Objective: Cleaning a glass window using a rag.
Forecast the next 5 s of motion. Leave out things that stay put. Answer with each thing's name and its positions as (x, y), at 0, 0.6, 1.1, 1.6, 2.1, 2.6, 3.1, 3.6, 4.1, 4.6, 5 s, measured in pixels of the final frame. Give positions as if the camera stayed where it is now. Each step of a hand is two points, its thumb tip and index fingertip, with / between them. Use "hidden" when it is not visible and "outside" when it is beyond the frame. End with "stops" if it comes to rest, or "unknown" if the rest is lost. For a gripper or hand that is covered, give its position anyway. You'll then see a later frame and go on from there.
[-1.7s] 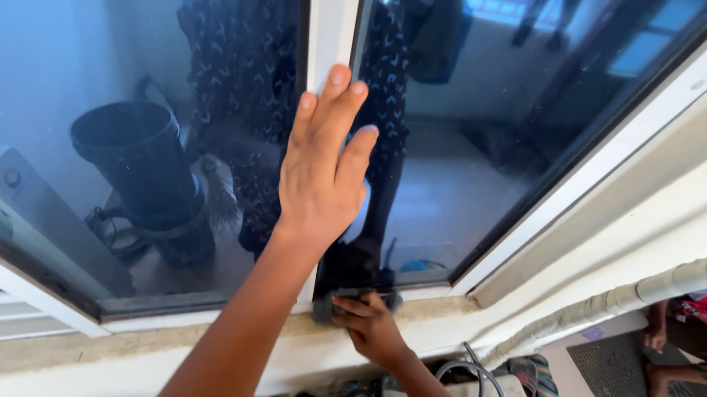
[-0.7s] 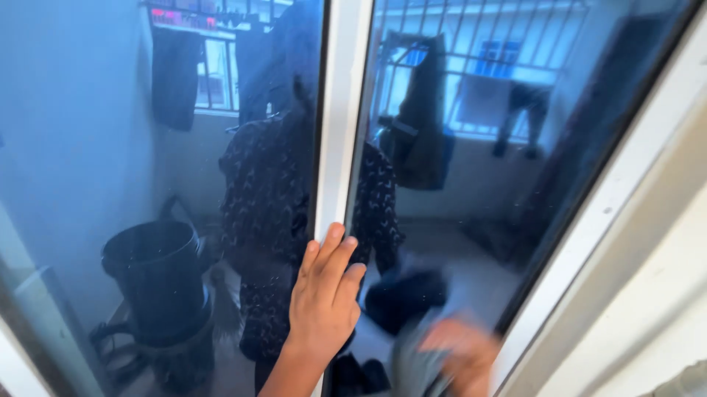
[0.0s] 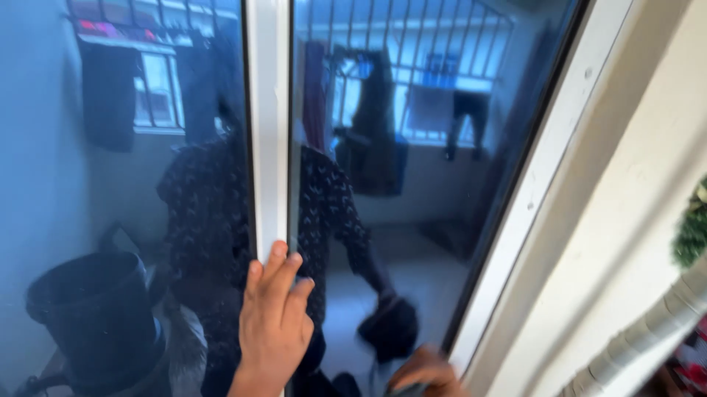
grey cloth rag: (409, 389) (410, 273) (483, 197) (473, 276) (475, 306) (394, 389) (386, 370) (445, 391) outside outside outside
left hand: (305, 278)/(307, 279) (300, 279)/(309, 275) (299, 274)/(308, 271) (295, 275)/(306, 278) (302, 268)/(303, 278) (296, 261)/(298, 272) stops
right hand: (428, 394)/(400, 385) (441, 295)/(405, 253) (533, 215)/(510, 190) (457, 302)/(476, 265) (496, 317)/(505, 305) outside/(401, 381) (375, 388)/(394, 371) (438, 395)/(445, 387) outside outside/(384, 393) outside

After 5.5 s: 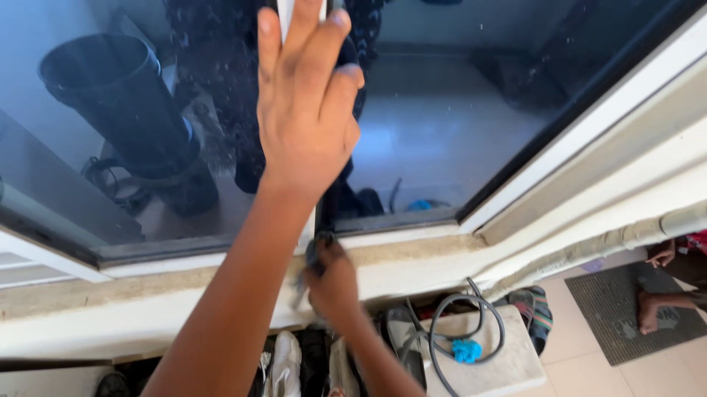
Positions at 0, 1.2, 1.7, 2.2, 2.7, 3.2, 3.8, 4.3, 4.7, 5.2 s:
grey cloth rag: (316, 259) (368, 278) (460, 181) (561, 176) (376, 237) (481, 217) (378, 186) hidden hidden hidden
left hand: (350, 63)/(348, 78) (350, 61)/(352, 72) (351, 60)/(352, 73) (334, 65)/(340, 78) (323, 73)/(334, 81) (322, 110)/(334, 79) (198, 187)/(196, 165) unknown
right hand: (326, 264)/(336, 239) (412, 271)/(380, 225) (454, 189)/(453, 167) (585, 173)/(607, 162) (355, 249)/(330, 230) (493, 214)/(506, 187) (429, 198)/(439, 183) unknown

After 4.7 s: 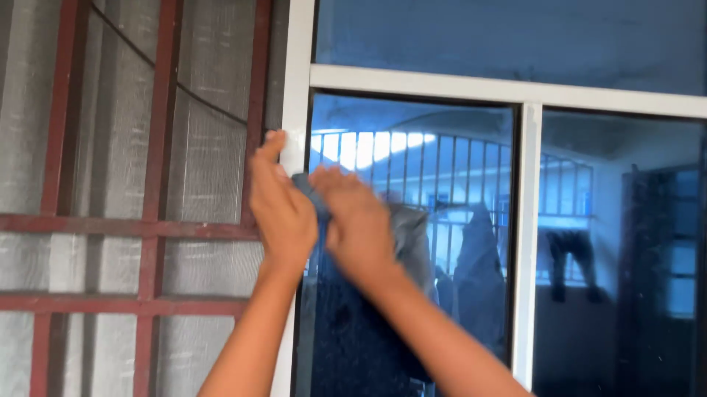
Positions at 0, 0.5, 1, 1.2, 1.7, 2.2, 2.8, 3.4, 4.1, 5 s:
grey cloth rag: (376, 221) (396, 158) (402, 220) (449, 163) (424, 267) (328, 147) (370, 285) (475, 182) (490, 245) (487, 251)
left hand: (279, 165)/(279, 137) (287, 195)/(289, 169) (280, 238)/(295, 222) (275, 240)/(295, 224) (268, 248)/(285, 224) (261, 241)/(280, 219) (300, 255)/(308, 253) (299, 252)/(305, 253) (300, 260)/(311, 266) (370, 384)/(331, 318)
right hand: (356, 204)/(331, 169) (366, 139)/(366, 114) (395, 197)/(392, 181) (411, 136)/(413, 111) (423, 251)/(418, 237) (317, 97)/(313, 76) (375, 274)/(361, 252) (490, 161)/(482, 134) (510, 231)/(515, 201) (504, 248)/(489, 224)

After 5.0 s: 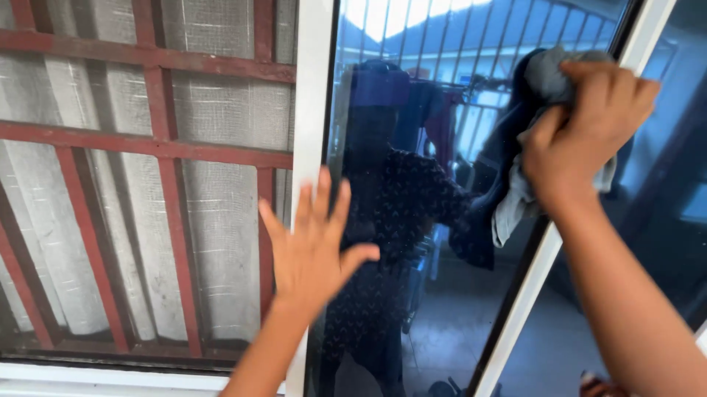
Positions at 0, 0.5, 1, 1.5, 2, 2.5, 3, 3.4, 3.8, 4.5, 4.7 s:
grey cloth rag: (549, 127) (542, 137) (558, 135) (553, 140) (551, 141) (553, 140) (549, 141) (549, 143) (550, 147) (413, 323) (427, 368)
left hand: (381, 253)/(345, 187) (474, 349)/(466, 289) (449, 300)/(487, 281) (428, 271)/(431, 259) (390, 207)/(346, 169) (458, 315)/(466, 258) (429, 307)/(410, 256) (460, 359)/(464, 311) (500, 327)/(510, 308) (324, 189)/(293, 176) (310, 192)/(287, 168)
right hand: (573, 125)/(567, 90) (557, 127)/(562, 89) (563, 125)/(567, 89) (562, 127)/(563, 92) (560, 132)/(561, 95) (556, 131)/(560, 97) (551, 130)/(555, 96) (553, 131)/(556, 97) (553, 134)/(556, 100) (419, 350)/(390, 324) (421, 382)/(399, 374)

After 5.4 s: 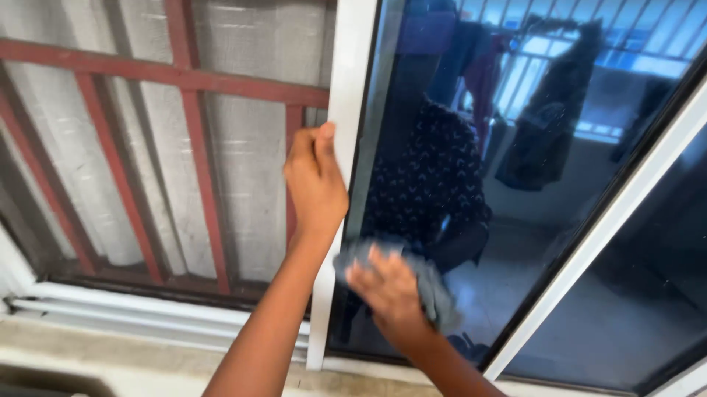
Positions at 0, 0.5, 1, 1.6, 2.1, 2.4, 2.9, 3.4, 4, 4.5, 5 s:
grey cloth rag: (400, 281) (582, 46) (417, 231) (696, 104) (445, 320) (503, 232) (466, 221) (644, 114) outside outside (442, 316)
left hand: (327, 127)/(331, 146) (329, 132)/(330, 145) (330, 137)/(334, 146) (337, 146)/(341, 160) (338, 149)/(336, 161) (331, 147)/(334, 152) (320, 140)/(330, 160) (322, 139)/(330, 154) (313, 134)/(322, 138) (300, 139)/(313, 149) (312, 147)/(321, 160)
right hand: (381, 295)/(353, 277) (636, 28)/outside (375, 236)/(364, 196) outside (441, 344)/(429, 322) (538, 221)/(538, 181) (464, 240)/(455, 200) outside outside outside (420, 314)/(422, 311)

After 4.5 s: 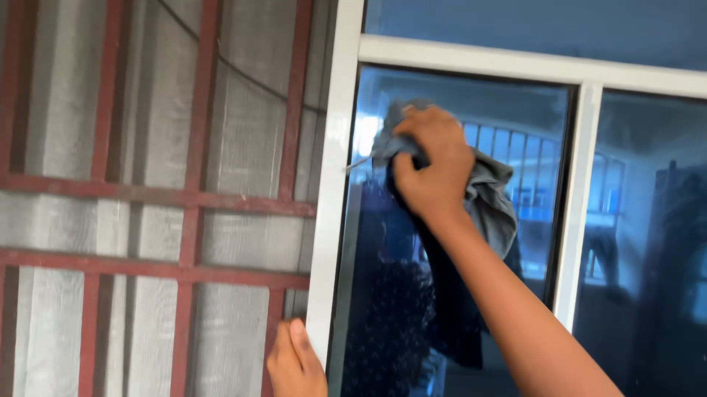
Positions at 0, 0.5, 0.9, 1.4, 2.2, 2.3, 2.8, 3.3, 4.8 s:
grey cloth rag: (447, 171) outside (555, 319) outside outside outside (504, 390) outside outside
left hand: (297, 322)/(305, 329) (308, 328)/(313, 338) (306, 330)/(311, 345) (327, 374)/(320, 366) outside outside outside outside outside
right hand: (407, 152)/(408, 128) outside (537, 308)/(551, 307) outside outside outside outside outside outside

